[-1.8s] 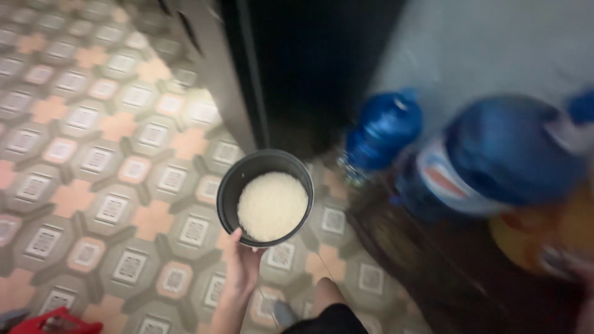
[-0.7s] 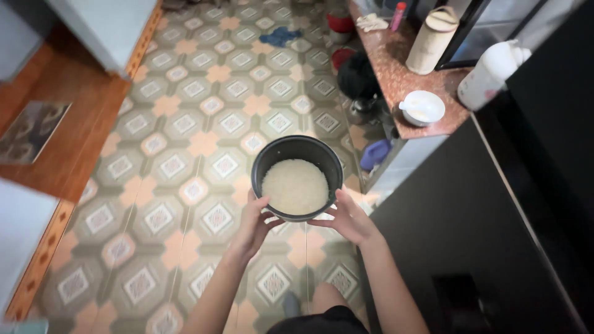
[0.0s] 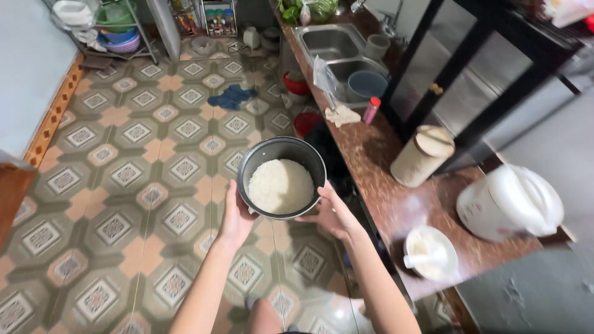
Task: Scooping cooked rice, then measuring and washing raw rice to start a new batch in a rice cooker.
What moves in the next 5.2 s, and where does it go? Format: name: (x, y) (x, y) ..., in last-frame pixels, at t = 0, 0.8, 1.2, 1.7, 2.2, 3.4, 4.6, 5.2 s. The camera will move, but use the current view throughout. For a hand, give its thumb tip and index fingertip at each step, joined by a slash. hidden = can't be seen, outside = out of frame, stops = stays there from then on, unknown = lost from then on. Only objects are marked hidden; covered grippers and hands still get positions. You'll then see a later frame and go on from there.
dark rice cooker inner pot: (282, 178) (311, 36) (332, 9) (339, 40) (341, 55) (341, 57) stops
left hand: (232, 185)/(251, 178) (285, 27)/(291, 31) (312, 1)/(316, 6) (328, 34)/(331, 38) (333, 48)/(336, 53) stops
right hand: (321, 190)/(312, 173) (329, 36)/(329, 40) (347, 7)/(348, 15) (348, 39)/(353, 46) (351, 51)/(354, 63) (378, 13)/(384, 11) (351, 44)/(351, 49) (333, 73)/(337, 76)

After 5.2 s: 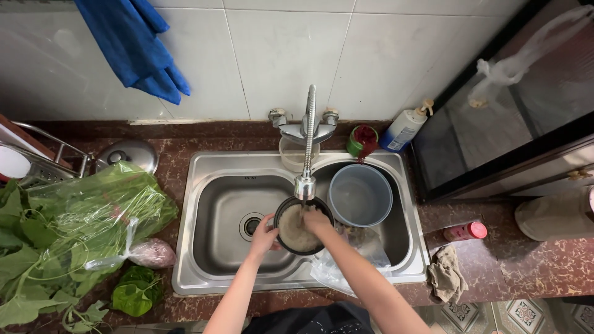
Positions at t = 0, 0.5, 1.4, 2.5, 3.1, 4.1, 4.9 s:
right hand: (299, 231)/(298, 222) (303, 215)/(303, 213) (292, 230)/(286, 226) (301, 218)/(297, 208) (306, 235)/(307, 231) (314, 155)/(313, 128) (299, 233)/(301, 226)

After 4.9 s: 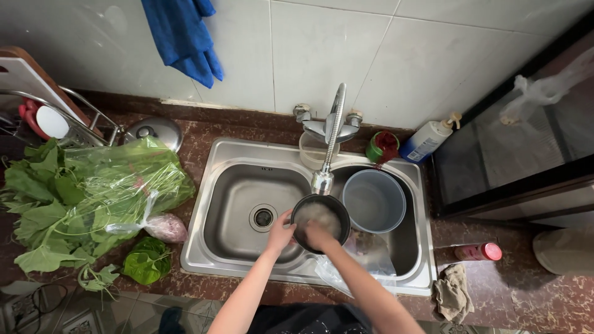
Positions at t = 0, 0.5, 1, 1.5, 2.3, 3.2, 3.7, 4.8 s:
right hand: (309, 234)/(311, 227) (315, 238)/(314, 236) (315, 232)/(313, 223) (316, 239)/(308, 236) (308, 226)/(308, 229) (314, 240)/(307, 231) (316, 245)/(305, 232) (313, 238)/(314, 233)

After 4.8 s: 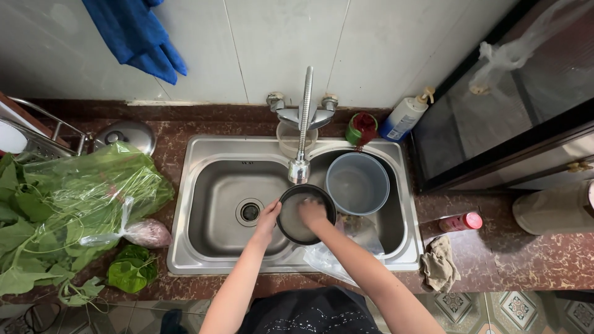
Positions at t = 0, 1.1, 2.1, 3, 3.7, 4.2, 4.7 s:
right hand: (303, 220)/(303, 216) (297, 225)/(295, 221) (303, 227)/(297, 221) (306, 229)/(305, 225) (306, 234)/(297, 228) (306, 228)/(299, 227) (304, 219)/(300, 216)

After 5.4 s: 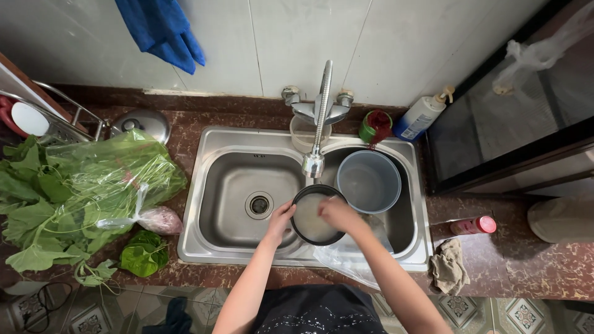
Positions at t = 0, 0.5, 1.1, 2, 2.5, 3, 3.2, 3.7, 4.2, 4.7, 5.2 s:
dark rice cooker inner pot: (319, 214) (322, 212) (324, 210) (322, 213) (320, 212) (349, 207) (379, 201) (407, 197) (412, 193) (417, 193) (420, 192)
left hand: (294, 205)/(295, 199) (297, 214)/(292, 203) (301, 217)/(297, 200) (299, 219)/(295, 205) (297, 220)/(293, 203) (321, 211)/(320, 195) (349, 203)/(348, 189) (376, 198)/(377, 188) (380, 196)/(382, 188) (386, 198)/(389, 192) (390, 198)/(393, 192)
right hand: (324, 218)/(321, 214) (343, 220)/(353, 201) (311, 230)/(314, 197) (317, 223)/(310, 206) (324, 227)/(320, 206) (375, 219)/(383, 206) (407, 216)/(416, 200) (437, 202)/(444, 187) (441, 193)/(447, 178) (448, 191)/(453, 177) (450, 186)/(453, 171)

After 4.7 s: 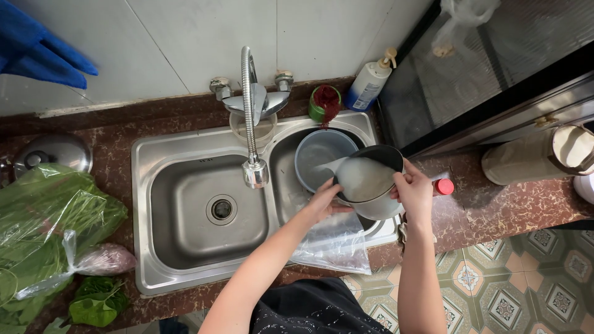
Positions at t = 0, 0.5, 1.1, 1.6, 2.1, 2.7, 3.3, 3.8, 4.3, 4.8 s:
dark rice cooker inner pot: (369, 178) (372, 177) (372, 175) (372, 175) (371, 174) (370, 174) (276, 196) (274, 210) stops
left hand: (341, 187)/(344, 178) (344, 188)/(348, 179) (344, 187)/(349, 177) (346, 188)/(350, 178) (345, 187)/(352, 179) (344, 190)/(347, 178) (250, 211)/(242, 191) (248, 226)/(240, 205) (251, 228)/(241, 208) (253, 225)/(244, 207)
right hand: (396, 174)/(400, 158) (397, 170)/(399, 153) (396, 166)/(398, 149) (394, 164)/(396, 147) (390, 160)/(394, 144) (388, 164)/(392, 147) (292, 132)/(283, 129) (252, 95)/(250, 100) (277, 86)/(276, 93) (279, 193)/(276, 195)

